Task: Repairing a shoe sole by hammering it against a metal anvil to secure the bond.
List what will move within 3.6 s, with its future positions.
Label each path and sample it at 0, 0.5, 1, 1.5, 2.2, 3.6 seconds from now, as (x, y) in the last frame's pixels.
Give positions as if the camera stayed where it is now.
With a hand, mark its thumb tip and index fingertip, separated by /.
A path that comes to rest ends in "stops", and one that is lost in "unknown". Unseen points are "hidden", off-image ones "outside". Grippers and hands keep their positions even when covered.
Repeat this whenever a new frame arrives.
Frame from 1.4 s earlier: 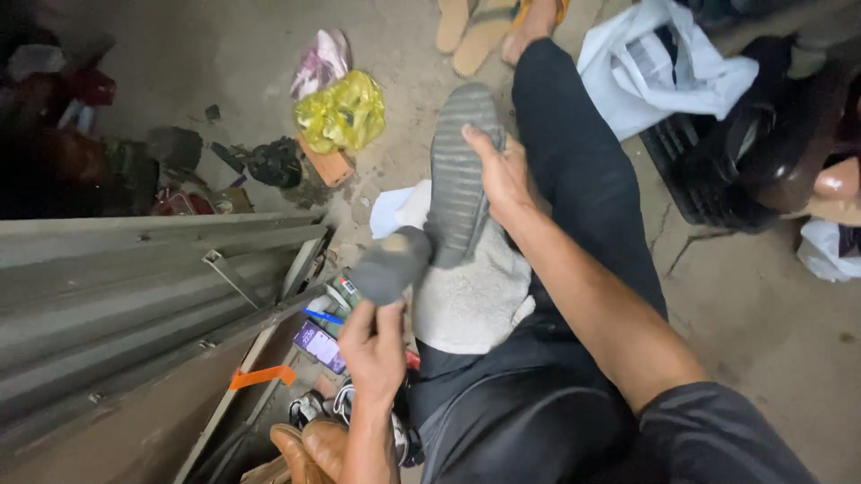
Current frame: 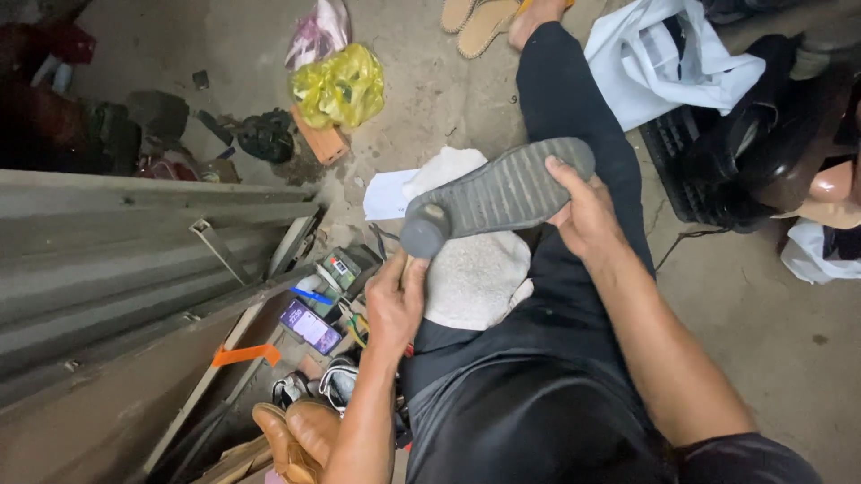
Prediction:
black shoe with ribbed sole: (500, 191) (481, 194) (482, 195) (472, 182) (469, 165) (441, 218)
dark-headed mallet: (424, 238) (382, 237) (402, 212) (420, 217) (426, 217) (428, 301)
left hand: (418, 261)/(410, 241) (382, 262)/(395, 273) (403, 237)/(411, 253) (421, 237)/(416, 268) (420, 233)/(429, 243) (431, 344)/(428, 346)
right hand: (546, 154)/(552, 158) (523, 184)/(532, 181) (526, 189)/(537, 170) (506, 201)/(526, 189) (473, 202)/(494, 188) (452, 274)/(468, 230)

